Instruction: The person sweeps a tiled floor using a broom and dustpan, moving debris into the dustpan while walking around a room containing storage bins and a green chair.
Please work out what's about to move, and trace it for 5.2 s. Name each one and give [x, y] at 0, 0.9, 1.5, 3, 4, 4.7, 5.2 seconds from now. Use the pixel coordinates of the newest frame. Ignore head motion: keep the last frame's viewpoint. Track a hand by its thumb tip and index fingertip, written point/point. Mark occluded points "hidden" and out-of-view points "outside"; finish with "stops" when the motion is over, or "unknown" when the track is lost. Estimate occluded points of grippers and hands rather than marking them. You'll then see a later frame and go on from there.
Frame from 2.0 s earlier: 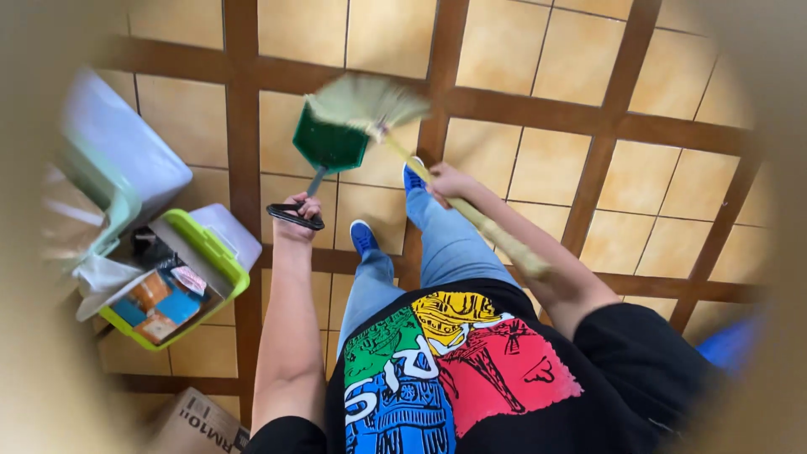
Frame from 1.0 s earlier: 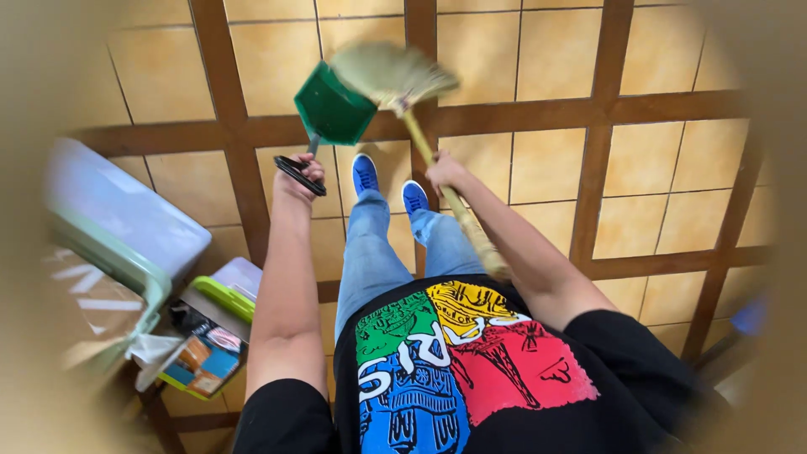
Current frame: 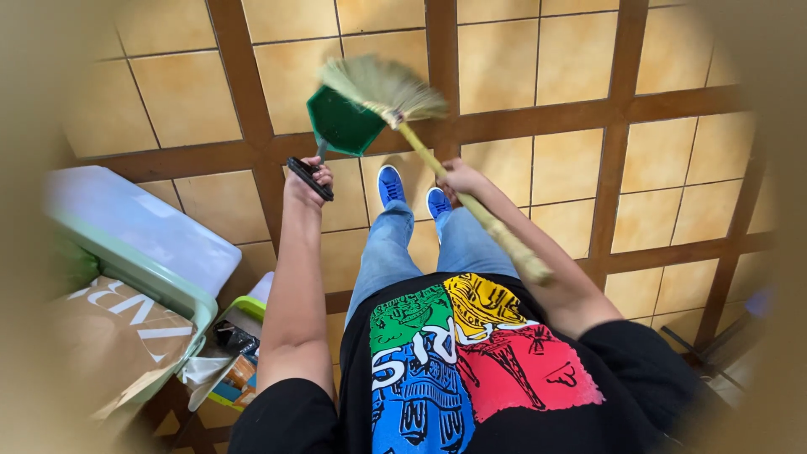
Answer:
green long-handled dustpan: [342, 126] [379, 43] outside outside outside outside outside
straw broom with bamboo handle: [425, 154] [489, 53] outside outside outside outside outside
left hand: [319, 157]/[319, 163] [334, 90]/[332, 97] [336, 47]/[334, 55] outside outside outside outside
right hand: [438, 182]/[443, 166] [501, 83]/[500, 85] [558, 51]/[565, 32] [465, 8]/outside outside outside outside

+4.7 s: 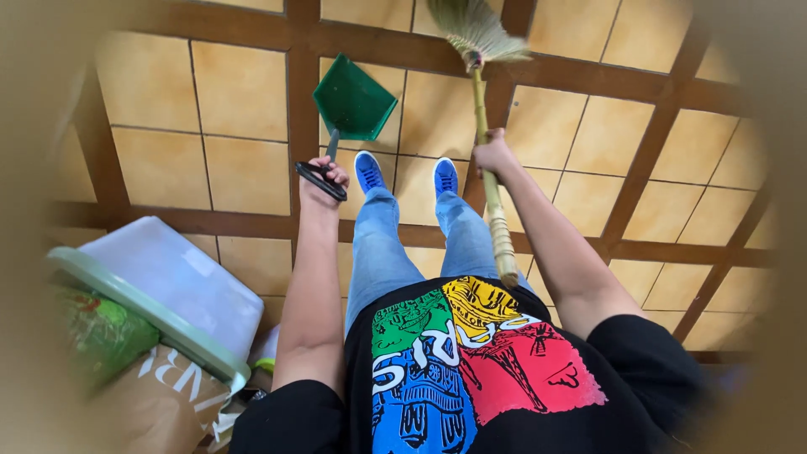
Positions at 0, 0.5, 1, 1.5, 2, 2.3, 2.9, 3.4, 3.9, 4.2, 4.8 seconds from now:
green long-handled dustpan: [351, 103] [323, 114] [303, 118] [289, 126] [281, 142] [275, 143] [281, 140] [278, 147] [256, 176] [226, 189] [212, 234]
straw broom with bamboo handle: [480, 111] [425, 137] [410, 128] [392, 113] [377, 146] [429, 127] [397, 138] [447, 109] [353, 165] [352, 130] [294, 215]
left hand: [329, 157]/[328, 162] [301, 173]/[302, 178] [286, 176]/[287, 182] [269, 206]/[270, 211] [263, 212]/[265, 218] [264, 221]/[266, 226] [265, 214]/[267, 218] [264, 232]/[266, 236] [253, 239]/[255, 243] [242, 266]/[245, 270] [227, 280]/[231, 282]
right hand: [474, 154]/[489, 136] [455, 183]/[462, 163] [420, 173]/[427, 153] [419, 163]/[420, 138] [405, 188]/[404, 162] [451, 187]/[456, 160] [431, 182]/[431, 158] [464, 160]/[469, 135] [389, 192]/[392, 170] [386, 171]/[391, 143] [327, 234]/[329, 210]

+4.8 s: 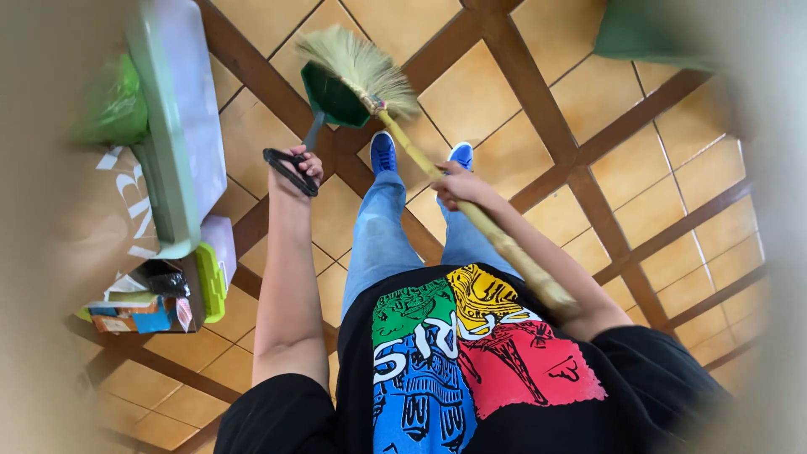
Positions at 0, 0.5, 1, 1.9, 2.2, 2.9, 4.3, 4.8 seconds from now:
green long-handled dustpan: [330, 98] [289, 121] [287, 145] [274, 156] [273, 149] [283, 168] [249, 122] [280, 75]
straw broom with bamboo handle: [409, 146] [443, 86] [372, 148] [369, 146] [350, 68] [351, 79] [329, 38] outside
left hand: [304, 150]/[302, 154] [285, 205]/[284, 210] [265, 223]/[265, 229] [276, 232]/[279, 238] [273, 228]/[276, 234] [291, 259]/[295, 263] [269, 216]/[271, 222] [279, 172]/[280, 179]
right hand: [431, 186]/[436, 166] [456, 134]/[464, 114] [413, 185]/[409, 159] [418, 184]/[411, 159] [397, 127]/[389, 99] [410, 128]/[399, 100] [365, 101]/[362, 71] [478, 62]/[474, 33]

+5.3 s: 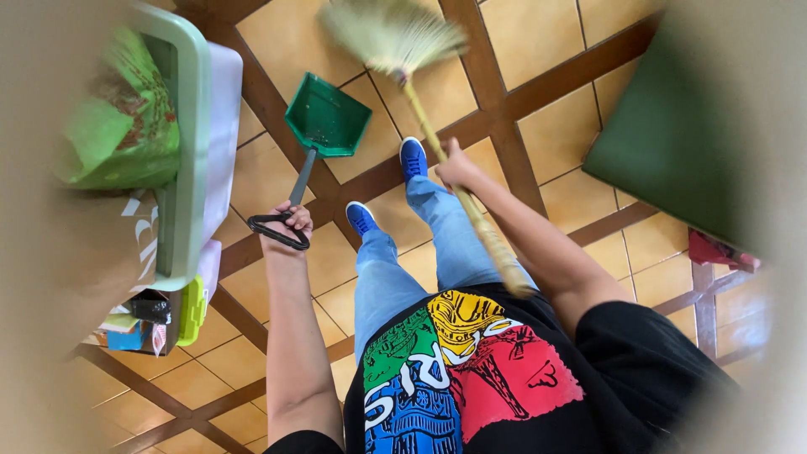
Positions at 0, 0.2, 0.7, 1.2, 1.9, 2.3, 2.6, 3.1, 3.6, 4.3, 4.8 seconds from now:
green long-handled dustpan: [325, 121] [325, 113] [312, 97] [303, 102] [303, 111] [327, 74] [355, 55] [395, 41] [431, 9] outside outside
straw broom with bamboo handle: [425, 124] [428, 126] [462, 87] [392, 138] [378, 149] [459, 95] [488, 66] [527, 92] [547, 53] [563, 66] [563, 99]
left hand: [289, 203]/[287, 209] [281, 193]/[280, 198] [276, 179]/[275, 185] [258, 170]/[257, 176] [267, 163]/[266, 169] [277, 150]/[275, 156] [301, 127]/[298, 133] [328, 105]/[324, 111] [366, 59]/[362, 65] [393, 21]/[388, 27] [400, 11]/[395, 16]
right hand: [441, 171]/[443, 148] [463, 184]/[464, 159] [458, 142]/[471, 119] [425, 199]/[428, 176] [402, 201]/[407, 179] [459, 169]/[471, 144] [466, 121]/[482, 102] [538, 167]/[541, 147] [529, 115]/[540, 94] [533, 112]/[546, 99] [545, 171]/[553, 155]

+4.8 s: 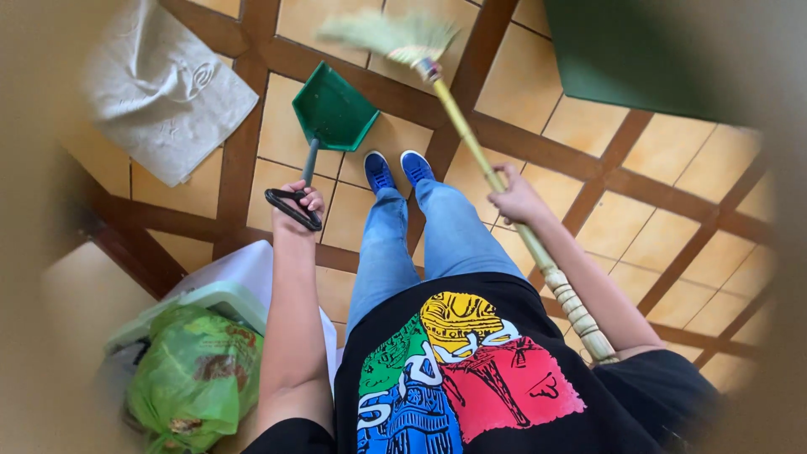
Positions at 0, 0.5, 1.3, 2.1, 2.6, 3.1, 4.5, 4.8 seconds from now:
green long-handled dustpan: [332, 112] [365, 97] [474, 125] [487, 172] [492, 171] [480, 145] [473, 71] [481, 58]
straw broom with bamboo handle: [463, 127] [485, 163] [476, 212] [485, 270] [495, 261] [493, 226] [548, 216] [535, 176]
left hand: [304, 184]/[303, 188] [312, 166]/[308, 172] [393, 142]/[386, 143] [431, 168]/[425, 166] [429, 161]/[422, 160] [414, 149]/[408, 148] [388, 93]/[381, 94] [387, 74]/[381, 76]
right hand: [492, 196]/[492, 171] [483, 210]/[492, 191] [455, 257]/[466, 244] [457, 274]/[465, 274] [463, 303]/[476, 294] [459, 246]/[474, 240] [510, 249]/[524, 243] [500, 199]/[511, 198]

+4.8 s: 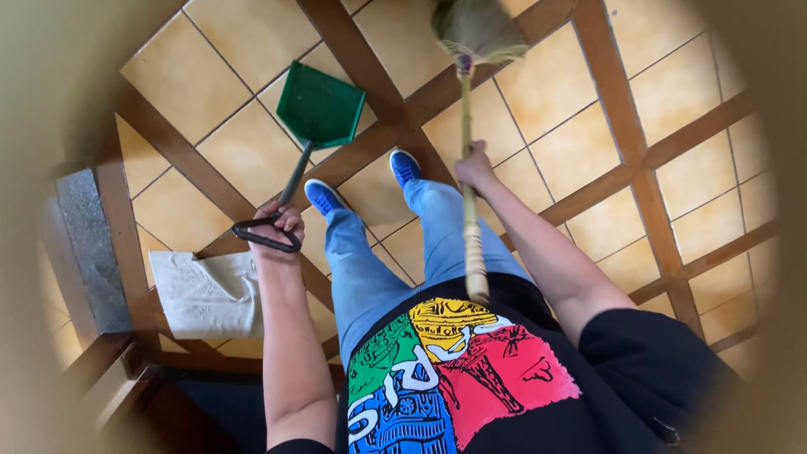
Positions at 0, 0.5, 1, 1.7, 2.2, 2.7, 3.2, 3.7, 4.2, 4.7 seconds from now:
green long-handled dustpan: [319, 111] [272, 129] [196, 156] [164, 176] [140, 173] [125, 169] [116, 177] [107, 188] [90, 200] [58, 184]
straw broom with bamboo handle: [467, 116] [397, 113] [282, 93] [210, 99] [178, 97] outside [88, 4] [104, 8] outside outside
left hand: [277, 205]/[276, 209] [244, 229]/[245, 233] [196, 254]/[196, 264] [188, 259]/[192, 263] [184, 266]/[188, 270] [188, 267]/[195, 272] [189, 272]/[194, 269] [182, 279]/[187, 278] [163, 288]/[170, 288] [134, 283]/[141, 287]
right hand: [457, 167]/[469, 150] [385, 156]/[400, 139] [293, 130]/[292, 108] [264, 156]/[259, 130] [239, 137]/[227, 116] [143, 12]/outside [155, 39]/[140, 13] [153, 41]/[141, 12] outside outside

